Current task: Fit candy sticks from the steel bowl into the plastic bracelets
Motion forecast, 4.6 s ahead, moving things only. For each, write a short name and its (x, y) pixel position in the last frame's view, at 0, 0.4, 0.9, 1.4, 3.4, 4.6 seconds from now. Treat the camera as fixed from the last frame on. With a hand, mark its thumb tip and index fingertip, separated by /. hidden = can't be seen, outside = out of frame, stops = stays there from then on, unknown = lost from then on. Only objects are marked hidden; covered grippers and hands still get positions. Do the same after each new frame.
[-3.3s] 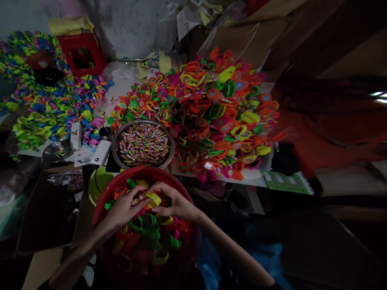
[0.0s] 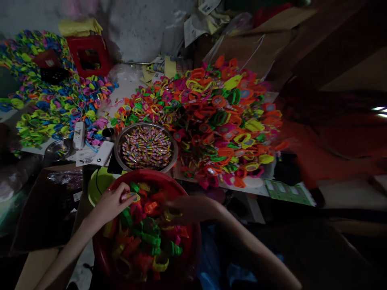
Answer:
green plastic bracelet: (135, 188) (135, 188) (130, 188) (142, 193) (177, 207) hidden
left hand: (133, 196)/(129, 194) (128, 193)/(128, 193) (124, 194)/(125, 192) (128, 195)/(131, 191) (128, 182)/(130, 182) (154, 150)/(151, 147)
right hand: (168, 219)/(166, 217) (193, 134)/(202, 114) (131, 192)/(128, 183) (140, 199)/(137, 191) (179, 211)/(179, 210) (152, 197)/(148, 187)

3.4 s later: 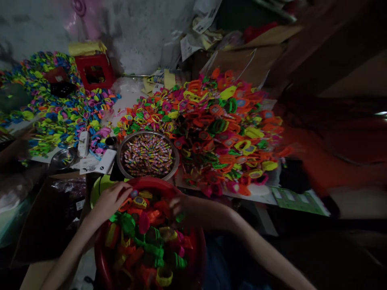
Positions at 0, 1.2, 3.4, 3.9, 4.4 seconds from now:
left hand: (130, 190)/(132, 190) (156, 158)/(153, 155) unknown
right hand: (181, 220)/(181, 219) (155, 206)/(150, 196) (153, 196)/(151, 180) (153, 200)/(150, 182) (152, 201)/(149, 186)

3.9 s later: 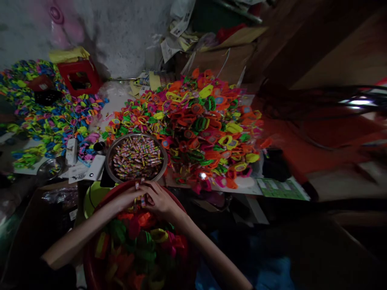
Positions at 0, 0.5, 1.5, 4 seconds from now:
left hand: (147, 192)/(148, 193) (145, 193)/(146, 195) (143, 203)/(145, 197) unknown
right hand: (141, 204)/(137, 186) (140, 205)/(136, 191) (146, 197)/(142, 195) (137, 210)/(140, 187)

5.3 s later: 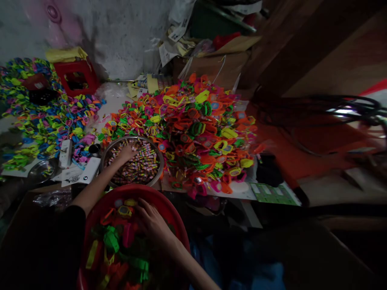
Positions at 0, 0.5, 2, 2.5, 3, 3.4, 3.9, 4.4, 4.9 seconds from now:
handful of candy sticks: hidden hidden (125, 217) (128, 216) (129, 218) (129, 216) (128, 212) (129, 213) (111, 204)
left hand: (138, 151)/(136, 146) (148, 151)/(148, 143) (129, 221)/(130, 208) (129, 227)/(133, 210) (132, 229)/(135, 213) (134, 228)/(135, 214) (135, 227)/(136, 214) (134, 225)/(136, 210) (121, 211)/(118, 207)
right hand: (139, 219)/(135, 207) (139, 218)/(134, 208) (151, 219)/(144, 203) (143, 218)/(138, 204) (144, 220)/(140, 214) (143, 220)/(142, 215) (143, 221)/(144, 218) (140, 220)/(142, 214) unknown

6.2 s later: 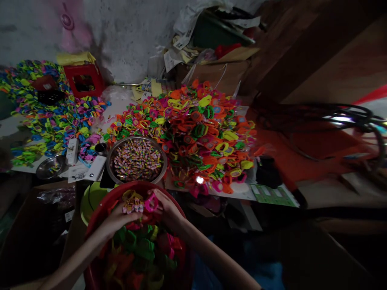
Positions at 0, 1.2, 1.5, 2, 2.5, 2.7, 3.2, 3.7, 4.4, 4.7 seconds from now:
handful of candy sticks: (132, 204) (134, 205) (130, 203) (130, 208) (130, 218) (130, 218) (131, 215) (125, 217) (109, 205) (112, 206)
pink plastic bracelet: (152, 204) (156, 204) (157, 207) (157, 211) (155, 217) (155, 217) (155, 214) (153, 219) hidden hidden
left hand: (142, 213)/(142, 205) (139, 215)/(141, 202) (137, 209)/(137, 199) (135, 212)/(136, 204) (132, 219)/(138, 215) (131, 218)/(138, 215) (132, 216)/(138, 210) (129, 220)/(132, 213) (119, 208)/(114, 201) (119, 211)/(116, 203)
right hand: (154, 190)/(148, 194) (150, 208)/(147, 202) (150, 211)/(150, 204) (149, 220)/(143, 202) (147, 224)/(146, 216) (145, 222)/(146, 215) (145, 215)/(146, 212) (147, 230)/(144, 219) (133, 205)/(127, 198) (131, 202)/(127, 202)

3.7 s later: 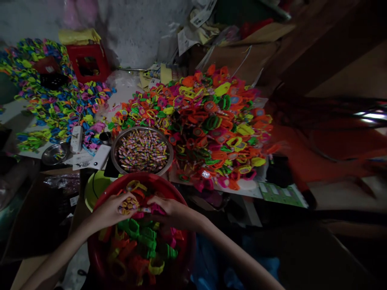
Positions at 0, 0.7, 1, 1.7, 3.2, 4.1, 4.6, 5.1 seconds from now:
handful of candy sticks: (128, 206) (112, 194) (115, 195) (127, 198) (133, 212) (110, 197) (111, 197) (119, 199)
yellow plastic bracelet: (138, 187) (138, 187) (142, 188) (153, 191) (149, 197) (213, 84) hidden hidden
left hand: (133, 209)/(136, 202) (123, 198)/(118, 190) (123, 200)/(120, 192) (133, 198)/(136, 193) (127, 207)/(145, 194) (119, 198)/(116, 192) (120, 199)/(115, 194) (128, 200)/(125, 196)
right hand: (150, 220)/(147, 209) (137, 195)/(131, 188) (134, 191)/(130, 191) (147, 194)/(147, 187) (145, 203)/(142, 196) (221, 128)/(222, 108) (147, 197)/(142, 194) (143, 195)/(143, 192)

